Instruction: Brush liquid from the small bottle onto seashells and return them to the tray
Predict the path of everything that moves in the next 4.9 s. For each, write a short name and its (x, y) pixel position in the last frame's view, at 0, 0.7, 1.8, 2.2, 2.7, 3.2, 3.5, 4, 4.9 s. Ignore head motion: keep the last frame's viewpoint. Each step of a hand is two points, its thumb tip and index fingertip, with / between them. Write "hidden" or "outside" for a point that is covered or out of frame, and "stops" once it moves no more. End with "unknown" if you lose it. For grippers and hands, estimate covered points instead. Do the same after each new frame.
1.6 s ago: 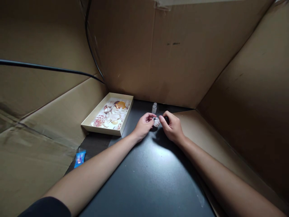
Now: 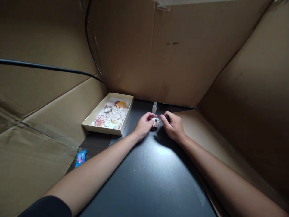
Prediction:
left hand: (154, 121)/(157, 117) (155, 121)/(155, 116) (156, 121)/(154, 117) (155, 121)/(155, 118) (135, 109)/(140, 110) (123, 116)/(125, 113) (120, 120)/(122, 117) (119, 117)/(121, 116) (122, 107)/(124, 110)

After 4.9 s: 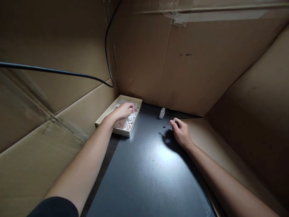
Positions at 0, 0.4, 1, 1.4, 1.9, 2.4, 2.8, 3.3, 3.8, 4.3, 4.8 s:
shallow cream tray of seashells: (120, 116) (120, 116) (132, 119) (131, 119) (133, 116) stops
left hand: (132, 110)/(134, 113) (139, 115)/(136, 116) (151, 112)/(148, 115) (143, 121)/(147, 117) (143, 121)/(146, 121) (145, 119)/(148, 117) (143, 123)/(149, 121) (130, 105)/(126, 101) (125, 114)/(123, 114) (142, 111)/(141, 110) (150, 130)/(152, 124)

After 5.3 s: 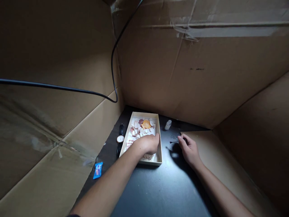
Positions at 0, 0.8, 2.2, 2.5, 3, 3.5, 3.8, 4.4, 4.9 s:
shallow cream tray of seashells: (143, 137) (143, 137) (129, 139) (125, 138) (124, 130) stops
left hand: (155, 148)/(157, 141) (149, 138)/(151, 137) (149, 141)/(148, 140) (145, 139)/(142, 140) (140, 133)/(138, 135) (168, 145)/(170, 143) (169, 141)/(170, 140) (167, 140)/(170, 139) (170, 142)/(171, 138)

